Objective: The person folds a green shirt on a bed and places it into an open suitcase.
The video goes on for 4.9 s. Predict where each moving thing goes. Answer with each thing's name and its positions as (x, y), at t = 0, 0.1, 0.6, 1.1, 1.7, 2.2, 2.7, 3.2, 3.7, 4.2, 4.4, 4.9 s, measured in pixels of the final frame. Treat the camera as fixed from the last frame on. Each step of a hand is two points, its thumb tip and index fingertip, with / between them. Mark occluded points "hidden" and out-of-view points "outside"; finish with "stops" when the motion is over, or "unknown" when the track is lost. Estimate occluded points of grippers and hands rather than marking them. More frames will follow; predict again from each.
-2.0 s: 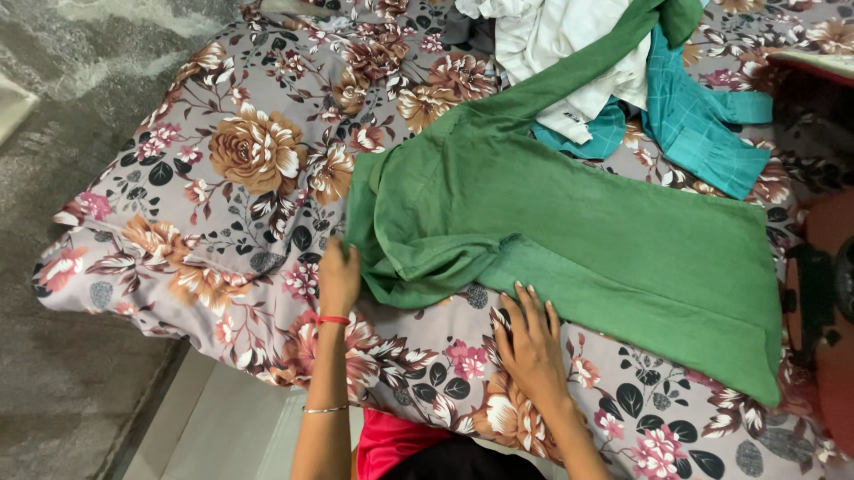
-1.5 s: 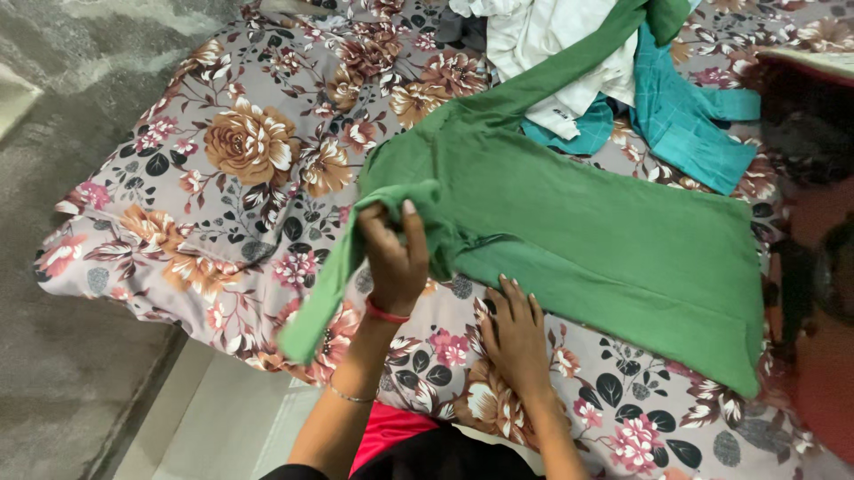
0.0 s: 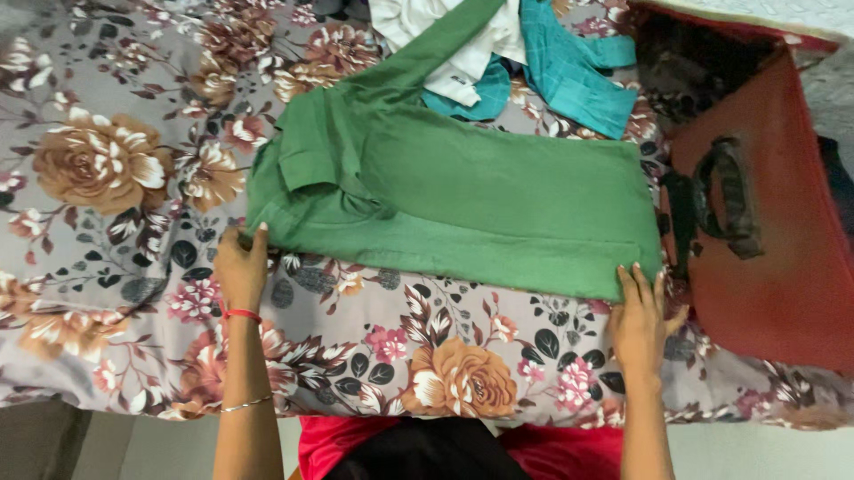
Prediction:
green long-sleeved shirt: (454, 193) (448, 192) (463, 213) (456, 221) (454, 231) (445, 229) (454, 225) stops
left hand: (263, 228)/(248, 239) (261, 225)/(254, 236) (267, 263)/(242, 253) (292, 245)/(329, 238) (289, 243)/(332, 240) (280, 243)/(325, 237) (278, 240)/(322, 235) (269, 237)/(324, 236) (276, 251)/(302, 248) (266, 250)/(289, 260) (296, 238)/(301, 250) (300, 261)/(280, 262)
right hand: (621, 306)/(622, 268) (627, 316)/(621, 270) (632, 345)/(642, 306) (399, 265)/(393, 245) (380, 191)/(369, 162) (697, 236)/(690, 208) (601, 256)/(620, 238) (605, 219)/(594, 195) (626, 222)/(626, 193) (614, 273)/(595, 233) (598, 313)/(587, 270) (615, 314)/(603, 263)

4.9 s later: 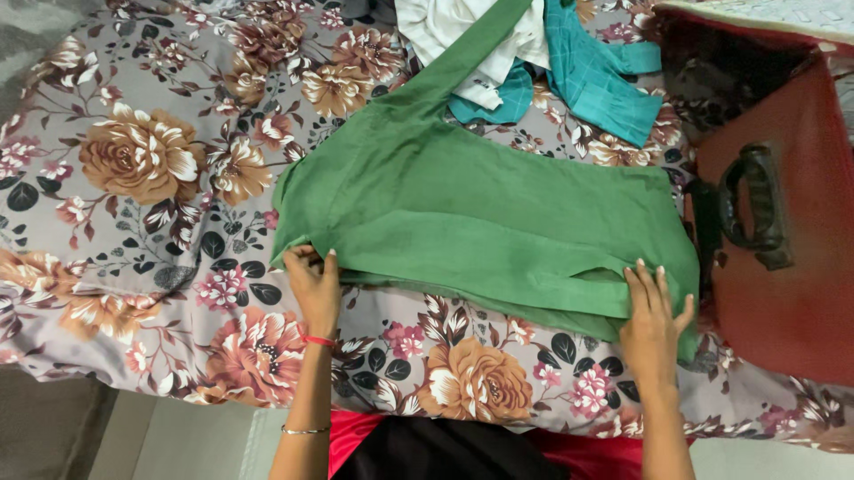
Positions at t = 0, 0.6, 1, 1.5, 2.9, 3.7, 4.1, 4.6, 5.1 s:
left hand: (330, 250)/(311, 250) (407, 287)/(398, 253) (409, 305)/(411, 294) (300, 269)/(294, 235) (365, 268)/(336, 237) (374, 293)/(397, 230) (408, 268)/(441, 232) (390, 266)/(415, 226) (312, 268)/(340, 231)
right hand: (637, 322)/(628, 271) (515, 327)/(522, 274) (480, 321)/(463, 300) (471, 271)/(477, 245) (434, 256)/(450, 218) (592, 328)/(590, 272) (602, 322)/(607, 265) (617, 318)/(622, 261) (641, 338)/(623, 278)

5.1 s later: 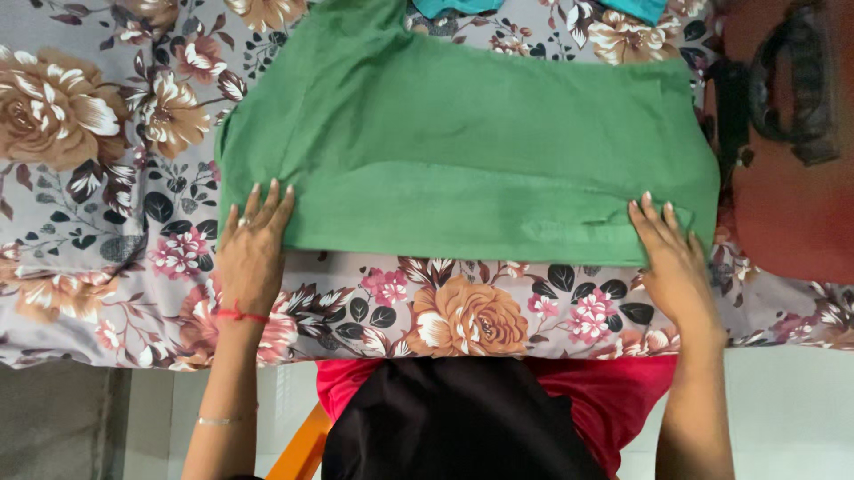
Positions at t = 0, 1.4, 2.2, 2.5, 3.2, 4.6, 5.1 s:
green long-sleeved shirt: (464, 157) (474, 196) (458, 198) (461, 202) (459, 223) (449, 211) (457, 217)
left hand: (266, 234)/(290, 188) (291, 56)/(268, 44) (441, 141)/(450, 61) (435, 131)/(468, 57) (436, 165)/(430, 153) (526, 209)/(528, 158) (526, 212)/(524, 158)
right hand: (652, 271)/(633, 204) (514, 214)/(552, 176) (642, 150)/(650, 94) (653, 158)/(638, 83) (664, 193)/(669, 172) (731, 152)/(742, 162) (631, 183)/(685, 154)

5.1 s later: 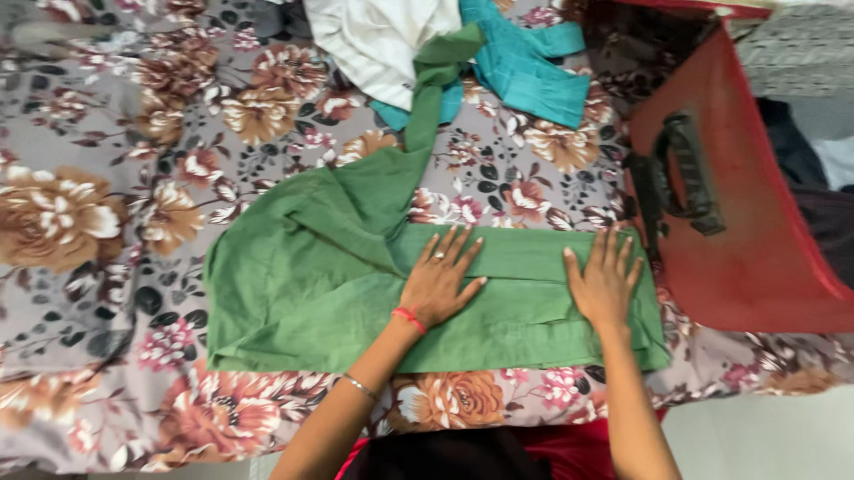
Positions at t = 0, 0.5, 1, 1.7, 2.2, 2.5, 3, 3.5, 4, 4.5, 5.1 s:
green long-sleeved shirt: (427, 291) (445, 301) (455, 302) (459, 306) (453, 303) (449, 307) (434, 304) (431, 303) (421, 313) (421, 319) (433, 316)
left hand: (484, 281)/(478, 238) (382, 235)/(378, 219) (285, 249)/(306, 240) (288, 227)/(268, 230) (245, 235)/(222, 224) (294, 246)/(279, 252) (273, 257)/(270, 269) (273, 259)/(269, 271) (275, 260)/(267, 266) (355, 315)/(345, 304) (289, 260)/(275, 251)
right hand: (568, 253)/(606, 228) (501, 231)/(504, 221) (376, 195)/(373, 193) (323, 310)/(319, 287) (353, 241)/(339, 245) (388, 218)/(348, 231) (447, 176)/(435, 168) (416, 171)/(396, 182) (474, 175)/(451, 160) (485, 198)/(462, 182) (538, 269)/(524, 254)

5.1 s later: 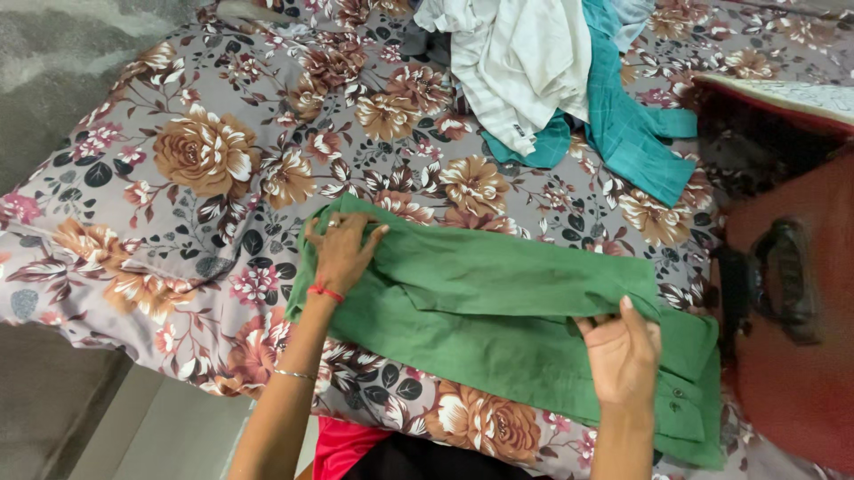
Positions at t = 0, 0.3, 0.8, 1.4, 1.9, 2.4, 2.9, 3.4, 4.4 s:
green long-sleeved shirt: (504, 317) (520, 321) (512, 316) (511, 311) (517, 317) (513, 314) (495, 303) stops
left hand: (383, 231)/(372, 219) (383, 222)/(372, 219) (412, 214)/(394, 204) (436, 304)/(419, 295) (361, 214)/(362, 207) (362, 210)/(358, 207) (495, 293)/(497, 252) (489, 293)/(484, 248) (488, 293)/(483, 248)
right hand: (627, 301)/(616, 283) (645, 330)/(657, 320) (649, 340)/(645, 330) (635, 339)/(659, 342) (649, 336)/(640, 329) (665, 356)/(668, 333) (664, 353)/(667, 343) (699, 341)/(690, 340) (640, 304)/(678, 287)

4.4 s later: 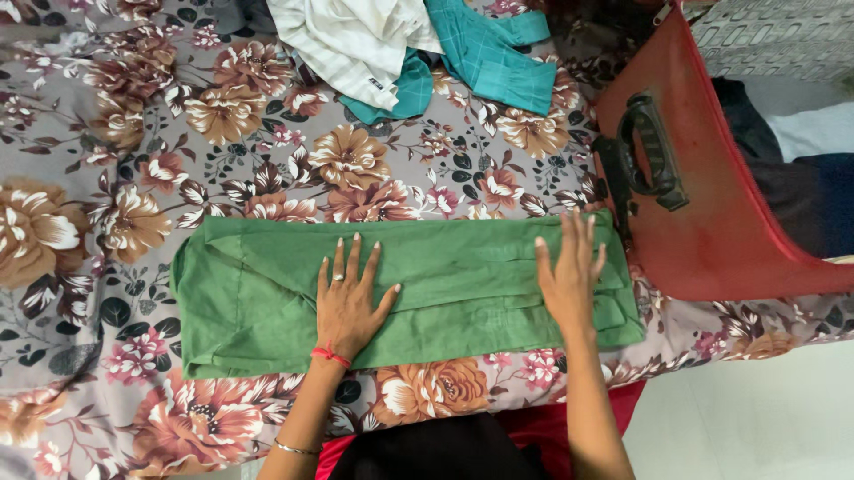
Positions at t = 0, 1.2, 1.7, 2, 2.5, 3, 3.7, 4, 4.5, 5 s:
green long-sleeved shirt: (403, 291) (397, 288) (392, 291) (389, 294) (393, 291) (342, 302) (337, 297) (335, 299) (336, 299) (394, 281)
left hand: (397, 287)/(376, 243) (496, 263)/(479, 219) (493, 266)/(474, 228) (492, 267)/(474, 228) (493, 272)/(476, 233) (392, 252)/(426, 241) (358, 247)/(387, 242) (339, 243)/(375, 240) (351, 247)/(382, 248) (414, 243)/(414, 227)
right hand: (542, 244)/(570, 217) (567, 255)/(612, 239) (565, 252)/(623, 256) (577, 251)/(584, 237) (575, 242)/(590, 226) (412, 270)/(440, 241) (489, 256)/(487, 242) (484, 261)/(491, 254) (475, 263)/(471, 262) (511, 252)/(534, 234)

